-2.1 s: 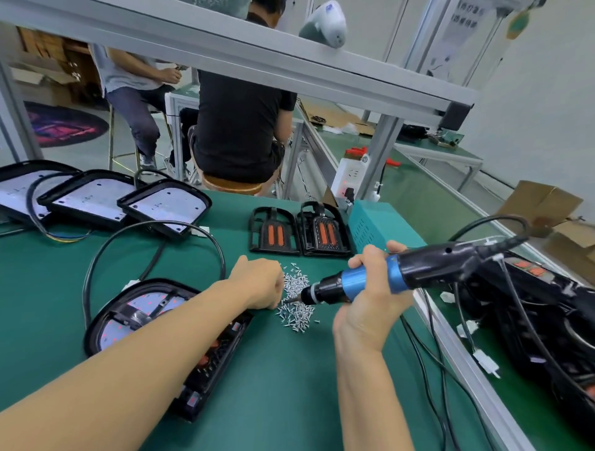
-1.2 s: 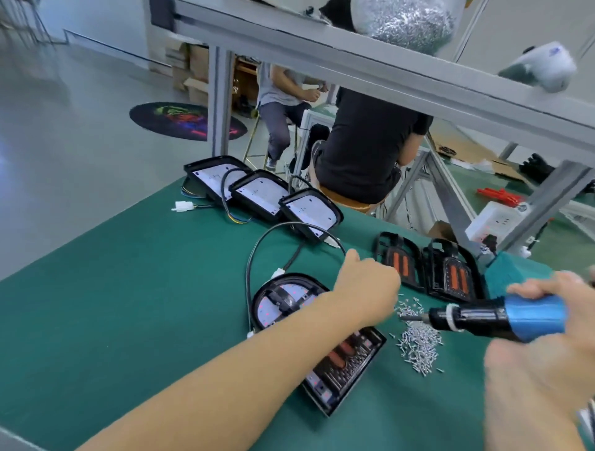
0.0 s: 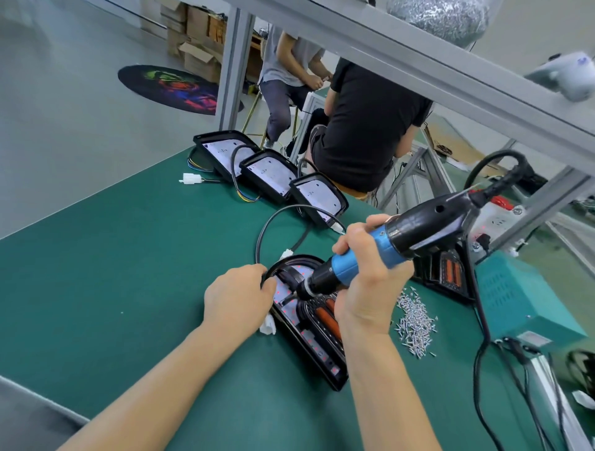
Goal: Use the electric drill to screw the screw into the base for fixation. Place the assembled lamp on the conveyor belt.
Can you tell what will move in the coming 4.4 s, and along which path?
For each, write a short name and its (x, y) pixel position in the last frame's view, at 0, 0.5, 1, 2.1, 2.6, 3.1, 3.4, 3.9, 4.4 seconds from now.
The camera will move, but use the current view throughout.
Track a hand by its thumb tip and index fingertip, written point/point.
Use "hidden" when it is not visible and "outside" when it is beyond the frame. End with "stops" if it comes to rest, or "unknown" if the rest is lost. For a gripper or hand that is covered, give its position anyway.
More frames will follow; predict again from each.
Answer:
blue and black electric screwdriver: (367, 255) (382, 257) outside (491, 371) (493, 369) (507, 395) stops
assembled black lamp with orange strips: (314, 316) (314, 316) (322, 315) (317, 313) (320, 314) (317, 313) (321, 312) (337, 299) (320, 276)
left hand: (268, 268)/(261, 279) (267, 270)/(261, 281) (265, 270)/(265, 276) (264, 275)/(265, 274) (264, 274)/(262, 274) (262, 251)/(271, 252) (287, 245)/(266, 249) (294, 259)/(286, 260) (305, 269)/(310, 240)
right hand: (347, 229)/(365, 227) (366, 221)/(390, 211) outside (466, 350)/(502, 365) (465, 328)/(498, 336) (329, 309)/(345, 317) (330, 306)/(349, 318) (339, 292)/(349, 311) (333, 290)/(351, 286)

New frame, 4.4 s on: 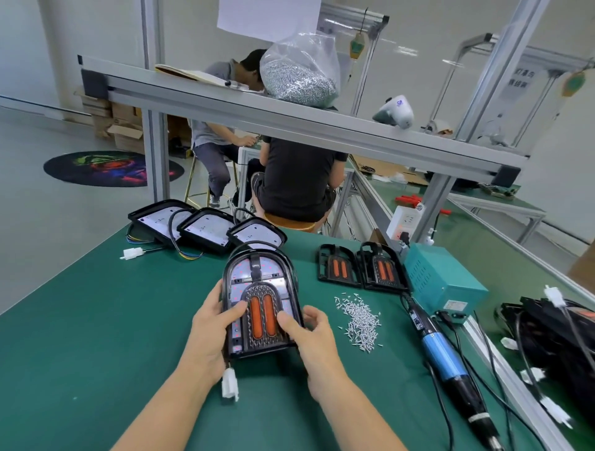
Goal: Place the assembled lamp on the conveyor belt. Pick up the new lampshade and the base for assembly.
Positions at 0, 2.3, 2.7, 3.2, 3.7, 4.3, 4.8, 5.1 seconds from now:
assembled black lamp with orange strips: (260, 305) outside outside outside outside outside hidden hidden
left hand: (248, 303)/(247, 277) outside outside (518, 306)/(550, 279) (430, 294)/(454, 264) (309, 297)/(328, 258) (241, 263)/(255, 238) (247, 253)/(257, 246)
right hand: (277, 314)/(296, 307) outside outside outside (495, 279)/(495, 268) (337, 280)/(345, 263) (278, 290)/(287, 272) (270, 293)/(280, 278)

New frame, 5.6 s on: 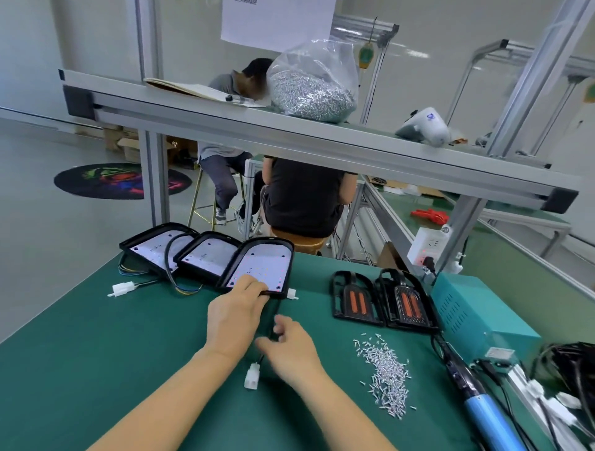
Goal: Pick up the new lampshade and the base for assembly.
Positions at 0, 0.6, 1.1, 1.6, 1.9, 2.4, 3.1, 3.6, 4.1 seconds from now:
black lamp base with white LED board: (260, 268) (251, 330) (259, 355) (258, 356) (254, 359) (253, 361) (253, 360) (248, 359) (248, 363)
black lampshade with orange strips: (357, 299) (357, 299) (357, 299) (357, 299) (354, 296) (354, 293) (296, 286) (253, 364) (254, 373)
left hand: (262, 301)/(261, 297) (261, 368)/(259, 382) (298, 369)/(305, 369) (224, 328)/(225, 328) (217, 330)/(225, 325) (217, 325)/(226, 321) (213, 312)/(226, 322) (203, 307)/(238, 319) (223, 333)/(230, 326)
right hand: (257, 338)/(268, 316) (292, 335)/(287, 340) (300, 350)/(310, 349) (309, 317)/(309, 335) (351, 302)/(366, 291) (334, 303)/(363, 300) (289, 309)/(309, 310) (244, 392)/(268, 347) (245, 397)/(267, 350)

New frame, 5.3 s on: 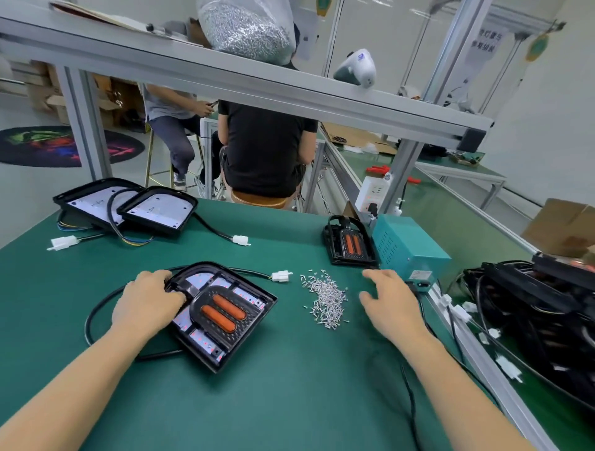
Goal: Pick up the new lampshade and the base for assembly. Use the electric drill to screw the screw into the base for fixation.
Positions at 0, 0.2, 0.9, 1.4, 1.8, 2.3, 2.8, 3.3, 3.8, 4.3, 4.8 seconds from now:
blue and black electric screwdriver: (404, 318) (404, 318) (406, 322) (439, 290) (454, 263) (409, 238) (393, 236) (387, 241) (346, 248) (336, 254) (322, 257)
black lampshade with orange strips: (220, 312) (219, 312) (219, 312) (219, 312) (219, 312) (219, 312) (219, 312) (219, 312) (232, 314) (235, 318) (237, 318)
small silver screw: hidden hidden hidden hidden (307, 282) (270, 284) (262, 284) (256, 279) (259, 296) (262, 306) (258, 308)
left hand: (176, 298)/(175, 286) (192, 271)/(195, 244) (297, 294)/(307, 291) (311, 291)/(311, 293) (304, 287)/(304, 282) (266, 292)/(273, 287) (260, 291)/(267, 290) (242, 280)/(242, 261) (222, 297)/(182, 292) (218, 296)/(175, 274) (220, 295)/(175, 272)
right hand: (363, 290)/(364, 269) (385, 312)/(397, 305) (389, 330)/(406, 322) (409, 290)/(411, 284) (428, 236)/(439, 223) (403, 207)/(414, 194) (386, 207)/(398, 193) (379, 216)/(395, 202) (334, 228)/(352, 210) (324, 237)/(339, 217) (312, 240)/(325, 220)

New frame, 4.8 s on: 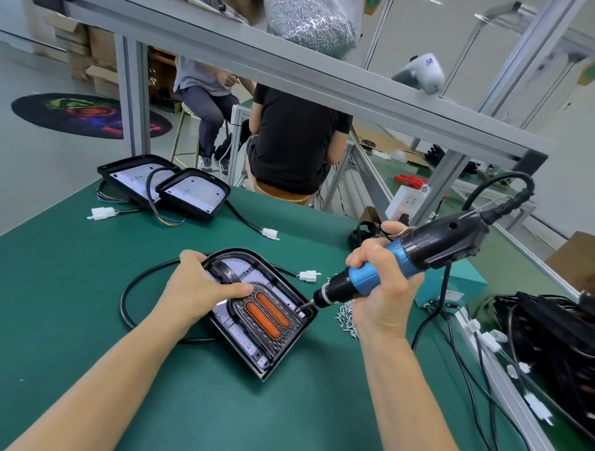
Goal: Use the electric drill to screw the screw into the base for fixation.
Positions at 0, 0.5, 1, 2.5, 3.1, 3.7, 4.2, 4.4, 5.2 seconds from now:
blue and black electric screwdriver: (382, 268) (378, 262) (372, 265) (422, 272) (485, 310) (501, 321) (494, 321) (497, 322) (504, 308)
left hand: (252, 287)/(208, 257) (253, 287)/(210, 260) (250, 287)/(205, 263) (240, 288)/(200, 266) (341, 277)/(351, 282) (330, 302)/(337, 306) (334, 300)/(342, 311) (335, 303)/(342, 307) (331, 277)/(334, 273)
right hand: (362, 247)/(381, 229) (355, 243)/(378, 229) (347, 247)/(365, 246) (405, 242)/(430, 234) (475, 277)/(498, 278) (486, 286)/(510, 286) (480, 286)/(504, 286) (483, 287)/(507, 287) (495, 271)/(519, 269)

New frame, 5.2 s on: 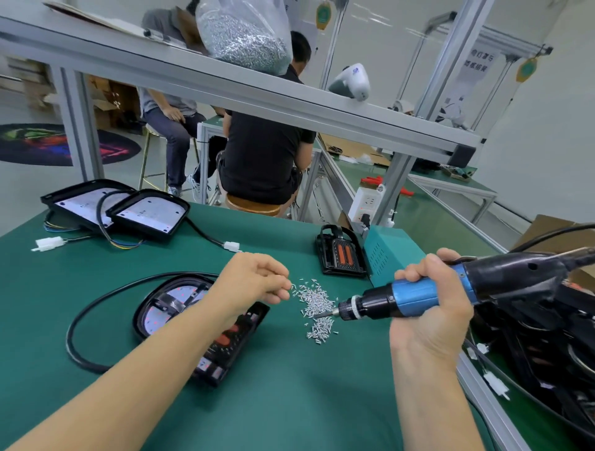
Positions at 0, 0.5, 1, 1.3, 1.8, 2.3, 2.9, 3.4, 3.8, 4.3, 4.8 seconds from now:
blue and black electric screwdriver: (430, 292) (343, 240) (289, 222) (284, 224) (244, 240) (255, 242) (404, 287) (420, 298) (440, 298) (386, 283) (312, 298)
small silver screw: hidden hidden (178, 271) (178, 272) (172, 291) hidden hidden hidden hidden hidden hidden
small silver screw: hidden hidden hidden hidden hidden hidden hidden hidden hidden (256, 310) (201, 356)
left hand: (284, 282)/(286, 278) (191, 267)/(200, 269) (175, 280)/(184, 272) (175, 277)/(176, 282) (178, 277)/(180, 286) (179, 282)/(182, 289) (294, 290)/(304, 290) (282, 297)/(294, 303) (307, 291)/(307, 298) (252, 312)/(254, 315) (193, 330)/(193, 337)
right hand: (419, 259)/(439, 255) (331, 208)/(349, 204) (275, 191)/(293, 187) (269, 196)/(286, 186) (231, 218)/(240, 216) (242, 217)/(256, 212) (396, 257)/(413, 255) (413, 266)/(430, 267) (431, 266)/(449, 267) (380, 252)/(394, 247) (297, 271)/(310, 257)

